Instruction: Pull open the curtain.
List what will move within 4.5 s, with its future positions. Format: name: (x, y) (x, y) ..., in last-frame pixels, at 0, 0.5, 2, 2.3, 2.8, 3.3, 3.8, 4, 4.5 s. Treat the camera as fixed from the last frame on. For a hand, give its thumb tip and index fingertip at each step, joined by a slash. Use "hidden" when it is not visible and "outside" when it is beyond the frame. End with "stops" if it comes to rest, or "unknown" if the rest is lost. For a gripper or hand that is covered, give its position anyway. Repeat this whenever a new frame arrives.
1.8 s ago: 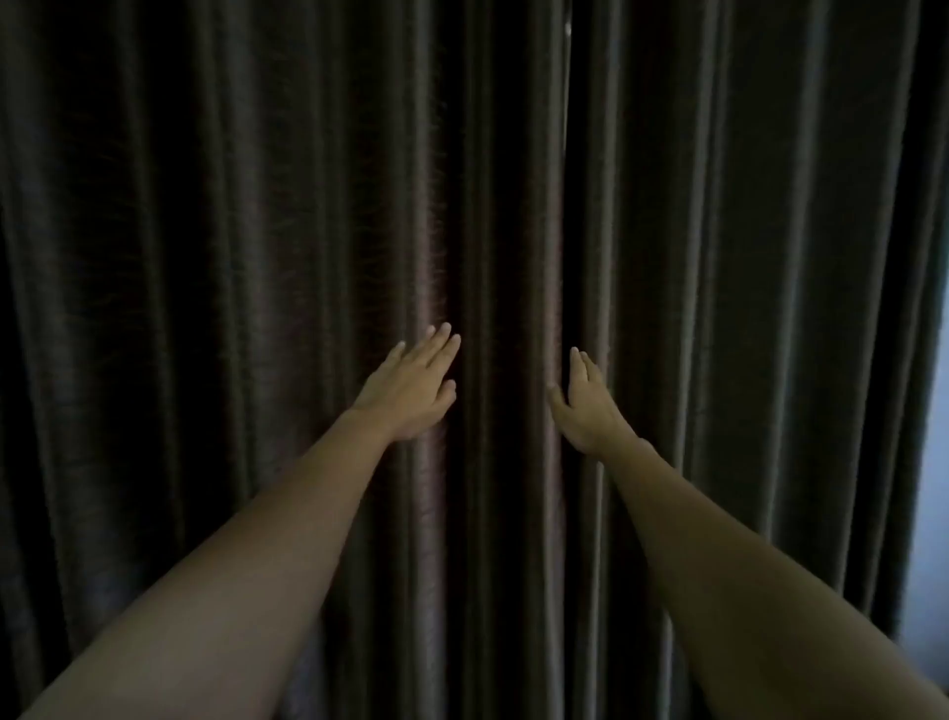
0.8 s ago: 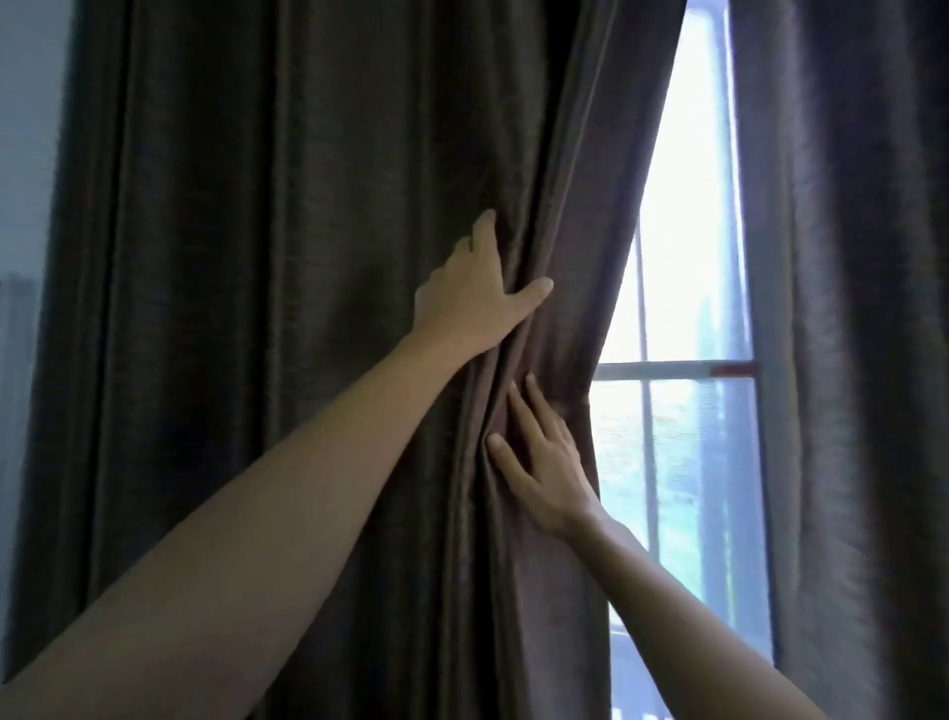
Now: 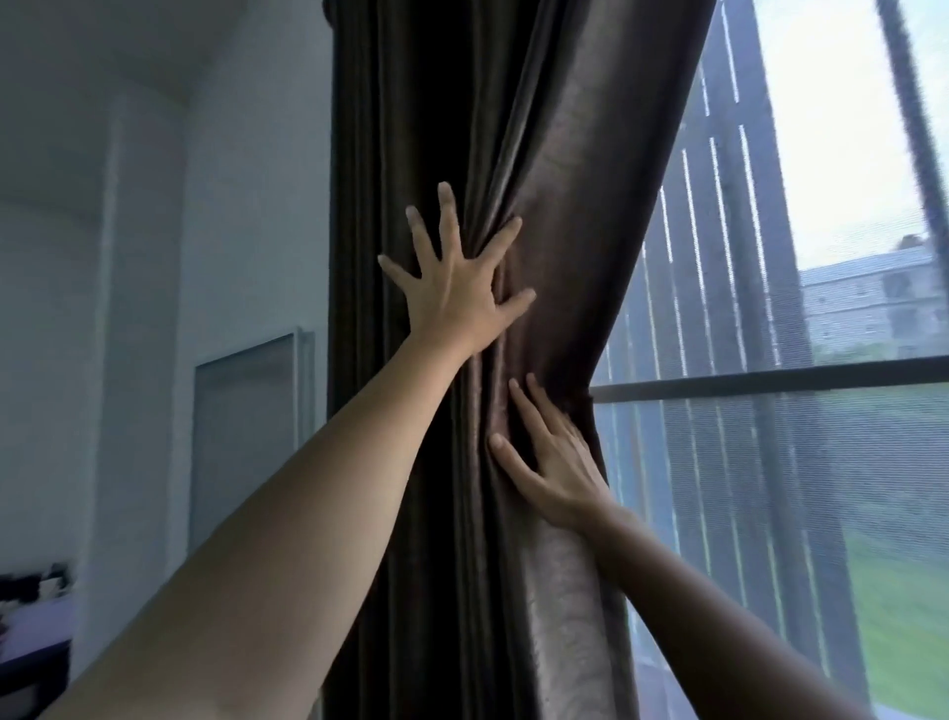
brown curtain panel: (482, 356) (403, 361) (456, 387) (456, 387) hidden hidden hidden hidden hidden
left hand: (530, 290)/(514, 214) (379, 329)/(320, 284) (860, 210)/(806, 122) outside unknown
right hand: (497, 438)/(512, 376) (363, 454)/(380, 404) outside unknown

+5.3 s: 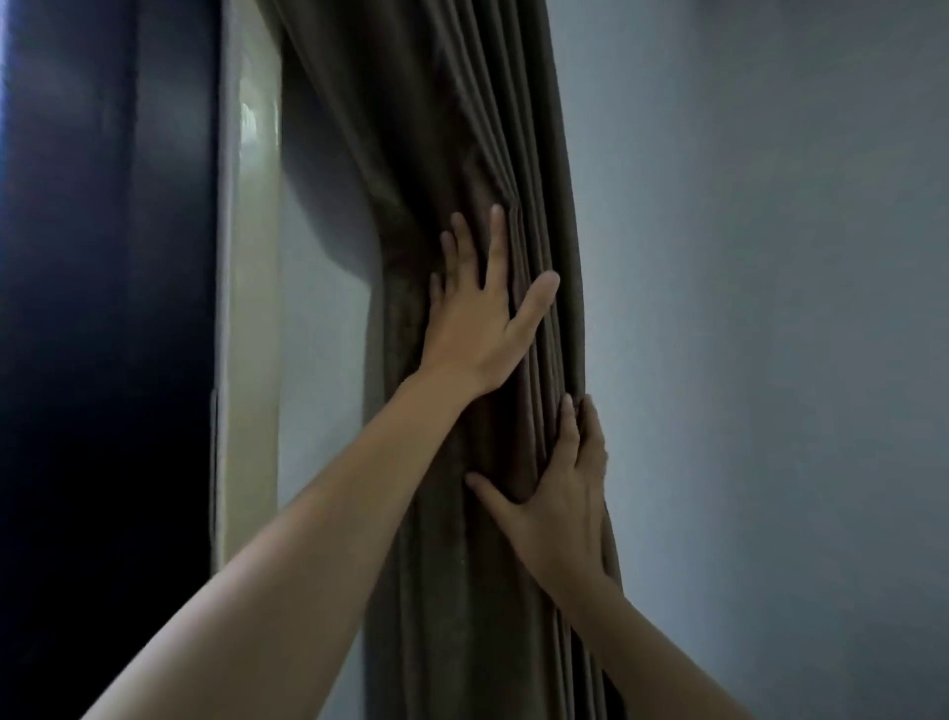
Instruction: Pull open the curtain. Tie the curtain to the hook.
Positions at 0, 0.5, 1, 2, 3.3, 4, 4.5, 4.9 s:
brown curtain panel: (482, 401) (489, 549) outside outside outside outside outside outside
left hand: (546, 276)/(489, 208) (423, 420)/(350, 317) outside outside outside outside outside outside
right hand: (467, 476)/(568, 389) (559, 495)/(431, 527) outside outside outside unknown

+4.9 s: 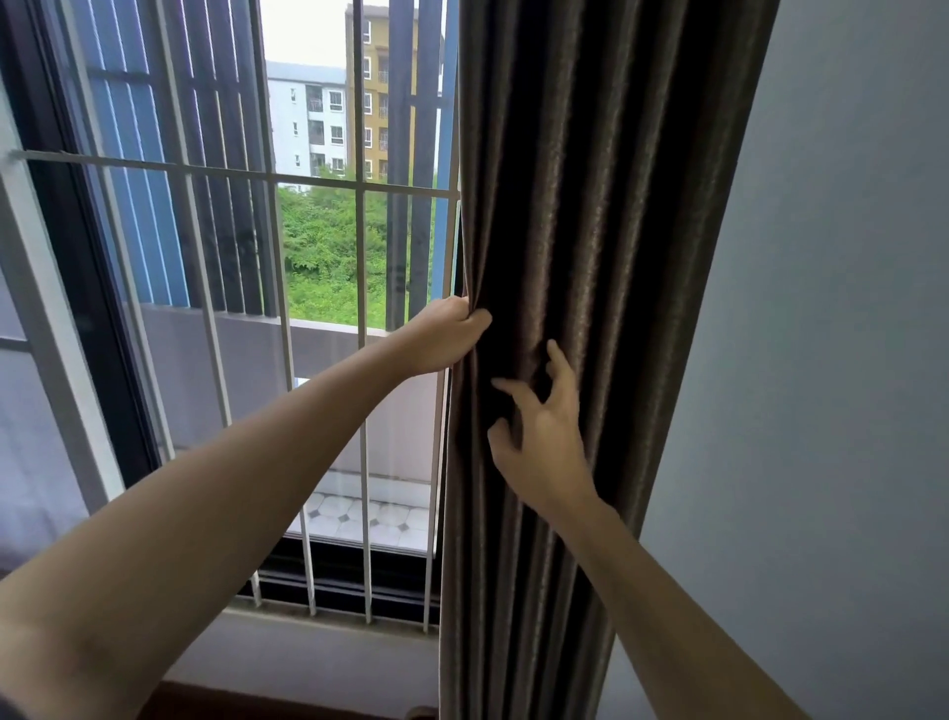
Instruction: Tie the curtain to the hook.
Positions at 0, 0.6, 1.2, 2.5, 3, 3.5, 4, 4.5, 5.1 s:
brown curtain panel: (571, 356) (572, 372) (580, 376) (583, 402) (574, 400) (580, 393) (578, 374) (577, 378) (541, 384)
left hand: (483, 315)/(474, 342) (488, 324)/(480, 347) (539, 330)/(495, 353) (534, 333)/(525, 345) (522, 331)/(499, 350) (524, 337)/(496, 350) (550, 339)/(521, 351) (548, 341)/(517, 360) (542, 342)/(510, 359)
right hand: (502, 422)/(494, 383) (487, 467)/(481, 409) (464, 505)/(467, 431) (505, 463)/(502, 453) (567, 405)/(604, 375) (543, 447)/(549, 459) (523, 471)/(519, 457) (601, 386)/(623, 341) (534, 500)/(539, 442)

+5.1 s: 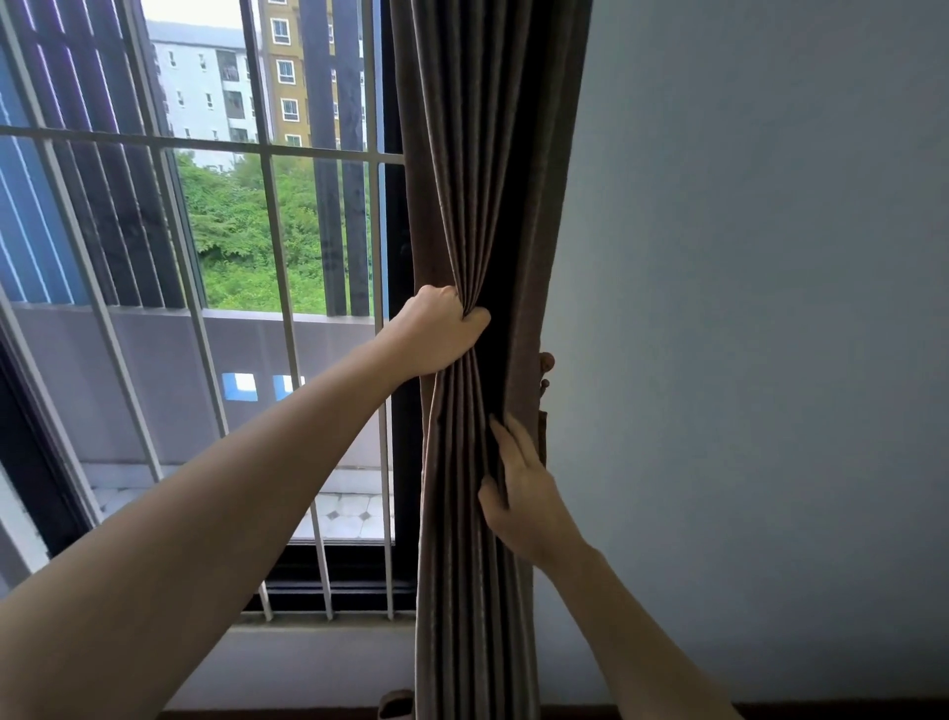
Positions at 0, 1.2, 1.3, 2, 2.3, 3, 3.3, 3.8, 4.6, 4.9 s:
brown curtain panel: (482, 356) (511, 323) (513, 305) (505, 306) (502, 318) (518, 336) (608, 336) (728, 350) (574, 350) (510, 346)
brown fabric tieback: hidden hidden hidden hidden hidden hidden (534, 428) (529, 505) (437, 463) (421, 473)
left hand: (479, 312)/(447, 332) (502, 327)/(485, 346) (503, 333)/(502, 346) (488, 322)/(479, 331) (486, 303)/(497, 285) (522, 314)/(537, 298) (476, 386)/(485, 369) (542, 435)/(525, 421) (483, 420)/(472, 442) (478, 416)/(473, 432)
right hand: (483, 477)/(485, 417) (552, 380)/(529, 357) (575, 336)/(534, 323) (563, 295)/(496, 306) (513, 342)/(487, 335) (462, 399)/(487, 369) (563, 405)/(574, 371) (684, 387)/(690, 351) (536, 391)/(541, 371) (477, 386)/(486, 364)

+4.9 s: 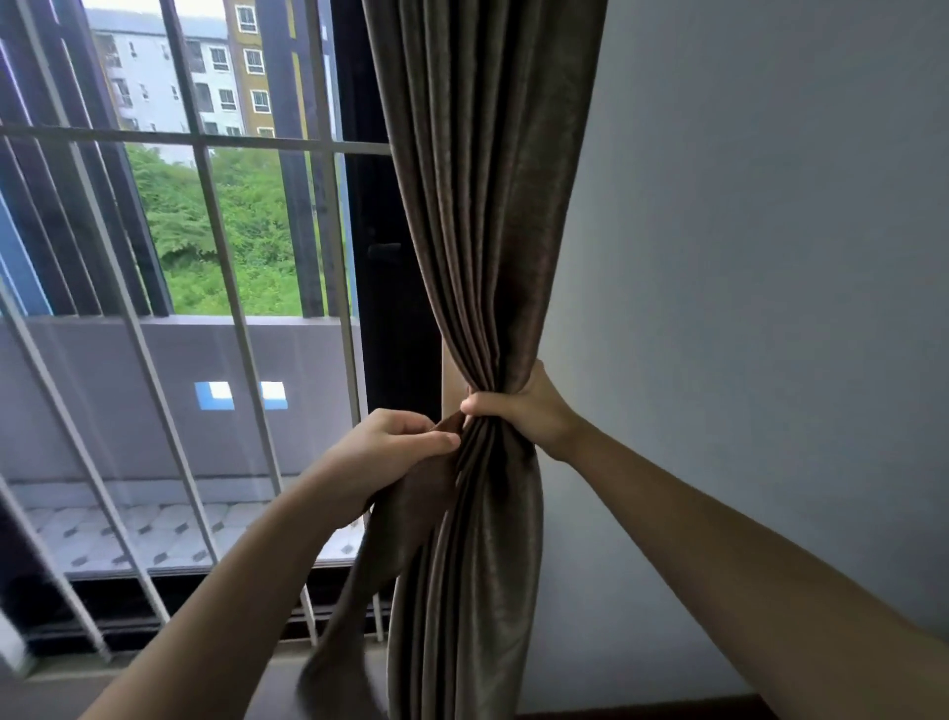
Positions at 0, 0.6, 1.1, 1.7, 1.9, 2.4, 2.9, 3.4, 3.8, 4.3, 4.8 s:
brown curtain panel: (494, 356) (487, 370) (493, 363) (490, 335) (479, 332) (479, 337) (480, 334) (485, 327) (487, 321) (490, 318) (487, 326)
brown fabric tieback: (393, 520) (491, 537) (557, 524) (560, 465) (558, 445) (547, 465) (553, 464) (533, 449) (496, 439) (501, 427) (495, 429)
left hand: (459, 440)/(454, 460) (515, 442)/(493, 472) (522, 443)/(503, 443) (533, 383)/(459, 349) (523, 384)/(459, 359) (524, 383)/(456, 359) (523, 388)/(457, 358) (529, 399)/(470, 360) (476, 432)/(494, 376) (482, 419)/(501, 393) (473, 415)/(470, 405)
right hand: (457, 405)/(467, 376) (436, 273)/(486, 236) (458, 265)/(493, 245) (450, 281)/(472, 256) (531, 396)/(513, 321) (543, 438)/(533, 448) (531, 431)/(521, 392) (532, 402)/(534, 396) (491, 453)/(505, 386) (478, 447)/(484, 381) (478, 444)/(495, 368)

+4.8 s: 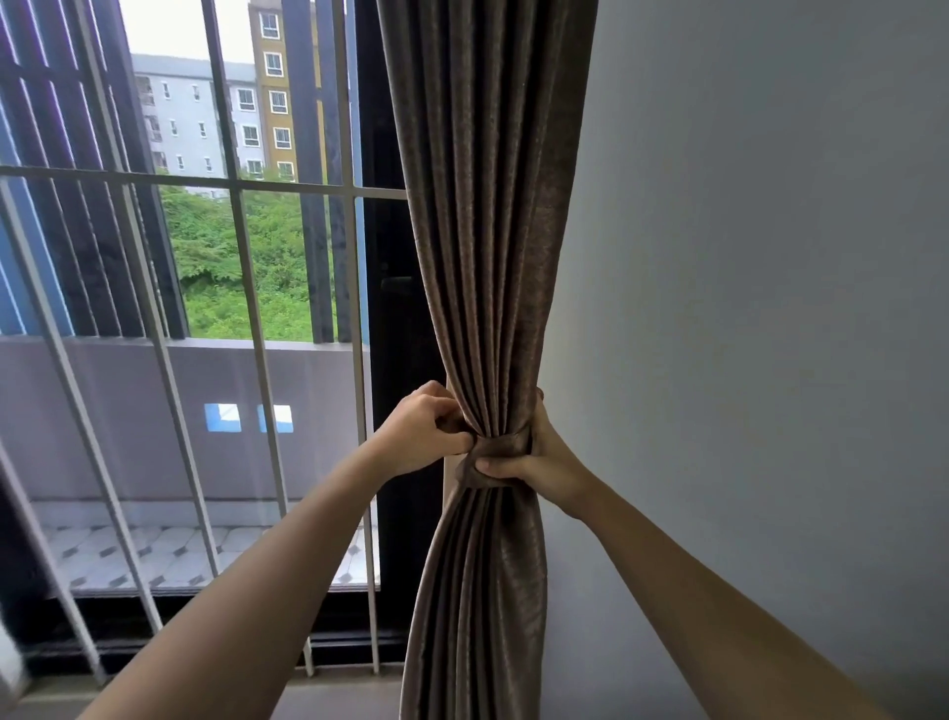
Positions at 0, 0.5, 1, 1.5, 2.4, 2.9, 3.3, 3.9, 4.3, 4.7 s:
brown curtain panel: (489, 356) (484, 351) (483, 366) (482, 361) (476, 383) (476, 389) (476, 385) (477, 383) (479, 384) (461, 383)
brown fabric tieback: (494, 453) (488, 453) (460, 459) (467, 442) (471, 451) (473, 452) (481, 467) (497, 464) (500, 462) (487, 448)
left hand: (474, 440)/(472, 430) (449, 438)/(433, 445) (445, 436)/(445, 429) (454, 414)/(453, 404) (385, 442)/(364, 447) (432, 482)/(398, 490) (478, 464)/(450, 486) (471, 441)/(466, 430) (473, 430)/(470, 410) (447, 435)/(442, 423)
right hand: (478, 467)/(496, 396) (475, 472)/(485, 404) (472, 470)/(473, 426) (464, 450)/(489, 406) (490, 470)/(508, 404) (529, 484)/(505, 431) (530, 487)/(499, 431) (482, 496)/(503, 431) (482, 489)/(508, 428) (528, 475)/(520, 451)

